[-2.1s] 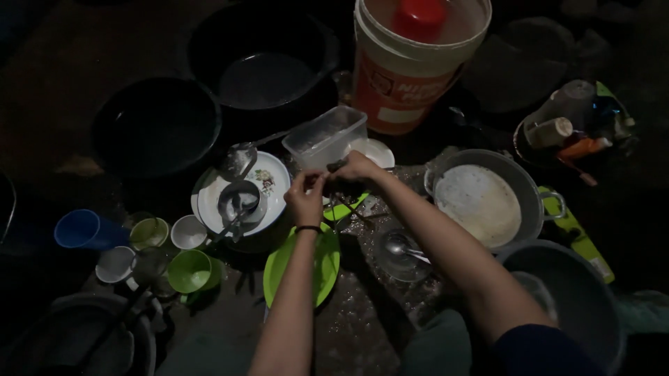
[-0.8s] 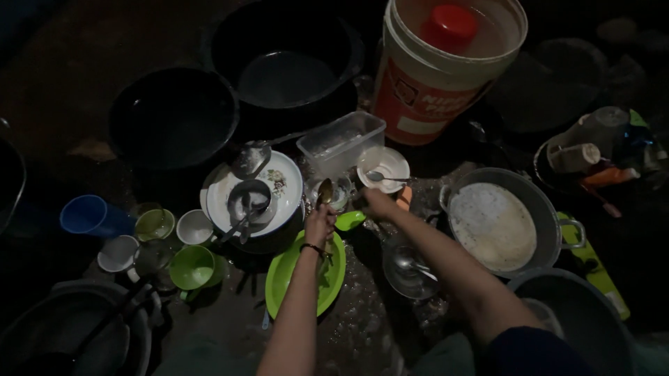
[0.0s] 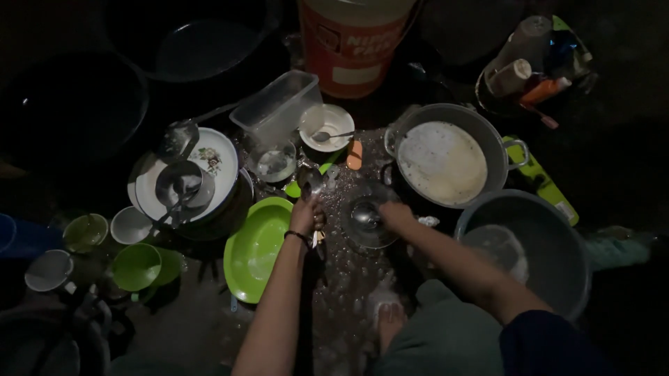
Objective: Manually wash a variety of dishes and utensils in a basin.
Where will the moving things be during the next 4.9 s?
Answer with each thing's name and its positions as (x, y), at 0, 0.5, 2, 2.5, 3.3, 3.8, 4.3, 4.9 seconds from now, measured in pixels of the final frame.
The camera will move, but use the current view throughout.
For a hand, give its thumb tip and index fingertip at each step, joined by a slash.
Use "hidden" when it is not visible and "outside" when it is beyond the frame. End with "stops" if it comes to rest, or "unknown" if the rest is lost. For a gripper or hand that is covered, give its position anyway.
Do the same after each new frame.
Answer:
bunch of metal spoons: (313, 198) (345, 212) (412, 195) (373, 187) (348, 185) (348, 198) stops
dark scouring pad: (340, 176) (359, 196) (437, 175) (388, 172) (365, 176) (352, 177) (365, 184) (368, 192)
left hand: (314, 195)/(315, 204) (336, 205)/(343, 217) (427, 194)/(428, 199) (372, 188)/(374, 205) (352, 193)/(356, 201) (345, 194)/(355, 210) (345, 202)/(349, 207) (351, 211)/(355, 217)
right hand: (385, 220)/(387, 214) (349, 217)/(349, 220) (456, 187)/(453, 174) (381, 176)/(393, 153) (357, 177)/(364, 177) (351, 178)/(356, 168) (362, 187)/(366, 177) (357, 197)/(365, 187)

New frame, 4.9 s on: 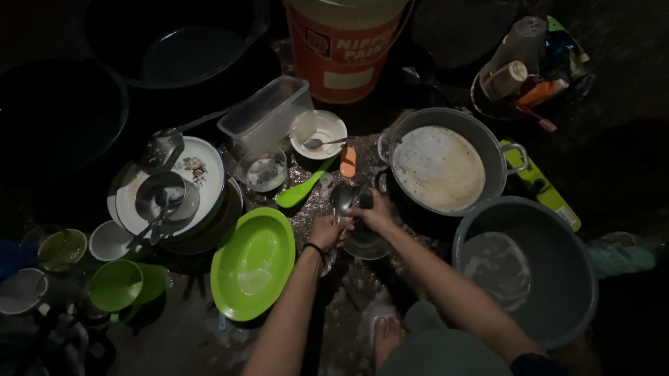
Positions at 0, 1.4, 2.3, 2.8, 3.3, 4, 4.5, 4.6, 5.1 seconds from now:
bunch of metal spoons: (341, 207) (349, 217) (364, 204) (347, 213) (351, 225) (332, 225) (360, 221) (358, 220) (357, 209)
dark scouring pad: (363, 198) (353, 195) (373, 185) (358, 189) (360, 196) (345, 201) (376, 212) (374, 220) (364, 200)
left hand: (346, 217)/(351, 223) (349, 216)/(353, 224) (317, 183)/(322, 191) (348, 205)/(354, 210) (356, 218)/(355, 229) (313, 175)/(348, 188) (378, 244)/(366, 238) (369, 244)/(360, 239) (358, 217)/(361, 223)
right hand: (351, 203)/(360, 193) (345, 196)/(346, 193) (373, 191)/(370, 181) (357, 195)/(357, 187) (348, 201)/(347, 194) (345, 204)/(344, 191) (372, 224)/(375, 218) (366, 225)/(368, 222) (364, 199)/(367, 179)

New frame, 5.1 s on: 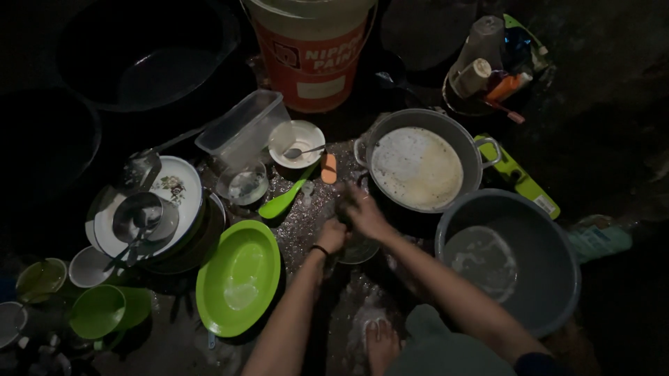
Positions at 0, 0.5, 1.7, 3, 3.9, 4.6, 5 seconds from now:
bunch of metal spoons: (342, 214) (341, 209) (348, 228) (327, 214) (339, 252) stops
dark scouring pad: (346, 204) (344, 188) (363, 212) (345, 232) (366, 208) (324, 215) (255, 250)
green oval plastic dish: (238, 278) (238, 278) (238, 278) (238, 278) (238, 278) (271, 282) (255, 227)
left hand: (344, 221)/(347, 227) (348, 221)/(343, 227) (356, 243)/(354, 237) (336, 210)/(340, 222) (303, 225)/(300, 218) (246, 266)/(238, 260) (233, 236)/(225, 205)
right hand: (346, 203)/(347, 183) (337, 188)/(350, 173) (355, 216)/(357, 206) (337, 236)/(336, 232) (365, 208)/(371, 195) (321, 221)/(321, 218) (263, 276)/(254, 252)

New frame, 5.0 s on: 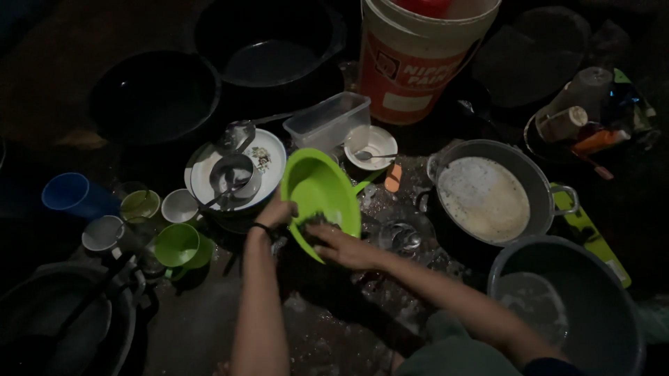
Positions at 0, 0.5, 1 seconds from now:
dark scouring pad: (316, 225) (338, 228) (421, 171)
green oval plastic dish: (321, 204) (328, 210) (360, 200)
left hand: (296, 208)/(295, 179) (298, 204)/(303, 205) (310, 180)/(320, 178)
right hand: (318, 249)/(313, 226) (337, 281)/(322, 230) (405, 166)/(406, 167)

